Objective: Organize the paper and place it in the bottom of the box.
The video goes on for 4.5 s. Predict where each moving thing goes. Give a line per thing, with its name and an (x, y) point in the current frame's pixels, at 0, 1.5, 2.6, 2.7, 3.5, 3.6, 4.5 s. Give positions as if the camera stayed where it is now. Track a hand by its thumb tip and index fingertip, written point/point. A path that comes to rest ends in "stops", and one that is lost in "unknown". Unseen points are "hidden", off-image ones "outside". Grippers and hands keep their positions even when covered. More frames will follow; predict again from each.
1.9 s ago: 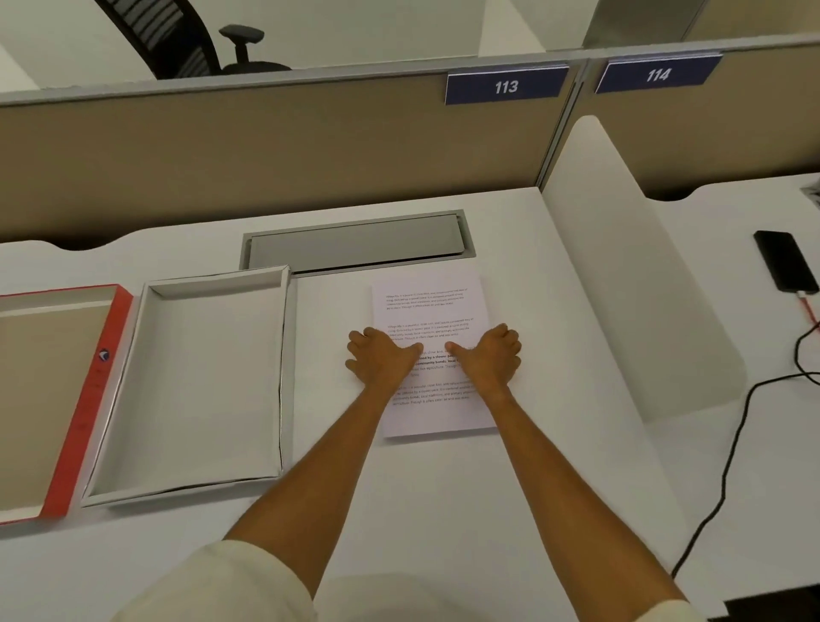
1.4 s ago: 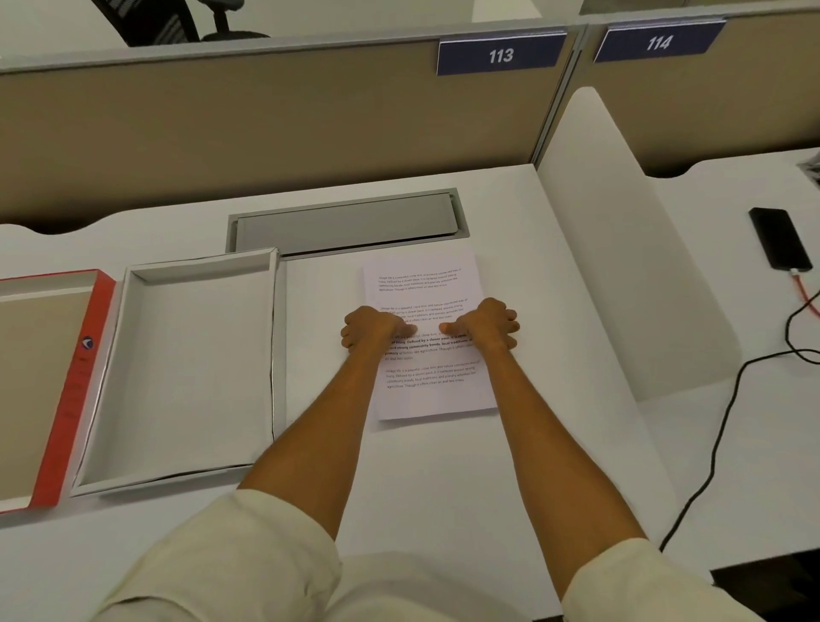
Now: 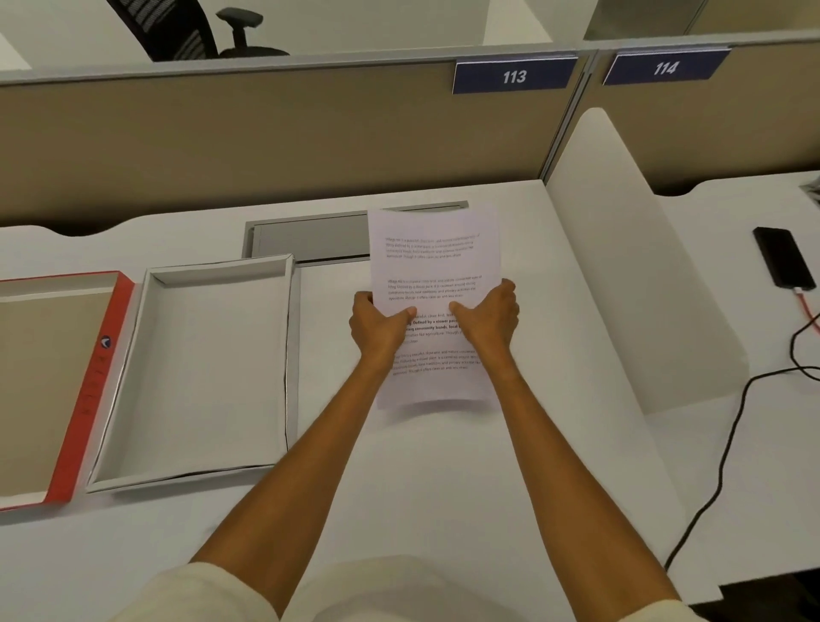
stack of printed paper: (433, 308) (435, 279) (390, 323) (382, 325) (251, 345) (236, 346) (190, 359)
left hand: (414, 308)/(382, 301) (408, 302)/(367, 278) (367, 306)/(341, 300) (356, 311)/(330, 305) (229, 332)/(210, 327) (214, 332)/(196, 328) (174, 347)/(157, 342)
right hand: (451, 305)/(494, 289) (444, 306)/(502, 280) (408, 312)/(452, 300) (397, 316)/(441, 304) (273, 332)/(318, 316) (260, 332)/(305, 316) (215, 350)/(250, 332)

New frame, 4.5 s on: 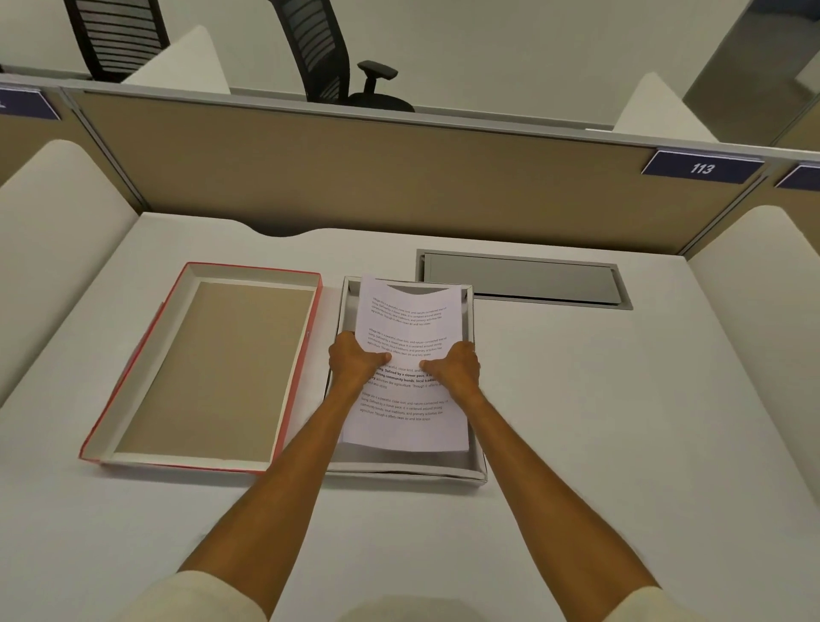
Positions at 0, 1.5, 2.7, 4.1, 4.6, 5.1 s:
left hand: (390, 352)/(369, 344) (386, 358)/(365, 349) (390, 363)/(358, 350) (421, 412)/(411, 404) (420, 416)/(410, 409) (416, 417)/(407, 415)
right hand: (420, 362)/(445, 351) (435, 370)/(437, 369) (433, 374)/(454, 357) (423, 314)/(431, 296) (415, 302)/(415, 296) (416, 294)/(407, 299)

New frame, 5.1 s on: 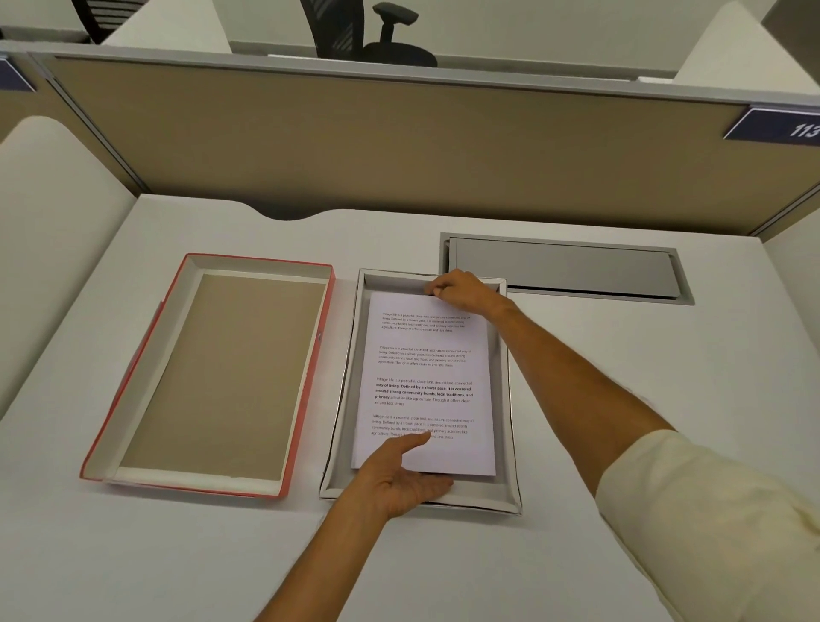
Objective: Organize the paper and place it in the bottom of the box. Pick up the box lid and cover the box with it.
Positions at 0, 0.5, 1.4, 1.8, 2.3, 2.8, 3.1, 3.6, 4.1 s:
red box lid: (223, 372) (223, 372) (223, 372) (223, 372) (222, 374) (212, 372) (192, 368) (212, 375) (254, 369)
left hand: (440, 444)/(430, 438) (439, 444)/(429, 438) (346, 387)/(339, 362) (192, 374)/(178, 345) (143, 402)/(124, 377) (109, 392)/(107, 377) (86, 375)/(61, 347) (152, 358)/(75, 316) (206, 329)/(151, 294)
right hand: (440, 291)/(429, 296) (444, 293)/(428, 296) (387, 326)/(386, 303) (307, 388)/(331, 350) (277, 428)/(298, 392) (293, 433)/(295, 400) (290, 432)/(294, 403) (170, 304)/(190, 323) (240, 309)/(253, 297)

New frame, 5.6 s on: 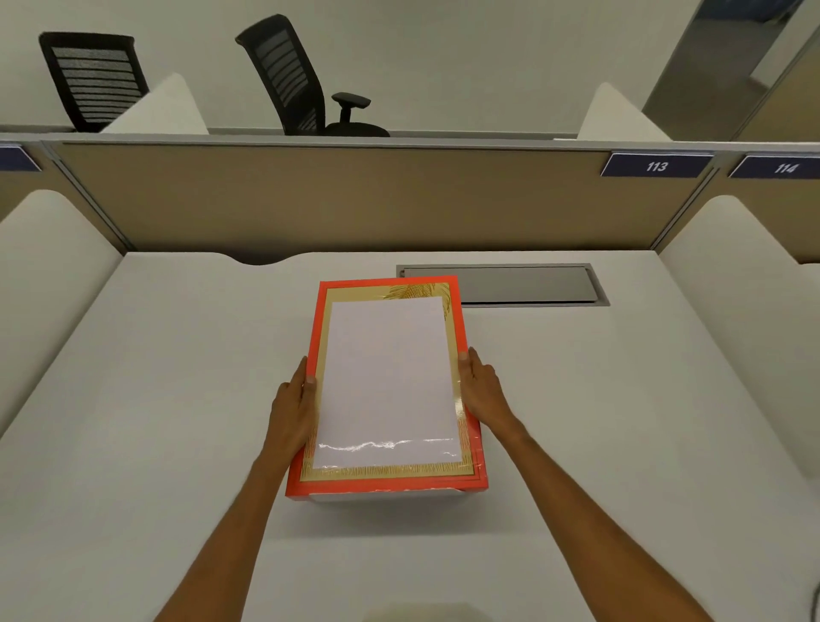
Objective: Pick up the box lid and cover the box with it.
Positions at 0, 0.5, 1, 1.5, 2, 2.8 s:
left hand: (312, 376)/(305, 360) (319, 378)/(307, 361) (325, 378)/(306, 360) (366, 375)/(347, 345) (369, 379)/(348, 349) (373, 377)/(349, 345)
right hand: (459, 353)/(464, 349) (460, 359)/(461, 356) (450, 363)/(473, 351) (414, 379)/(439, 343) stops

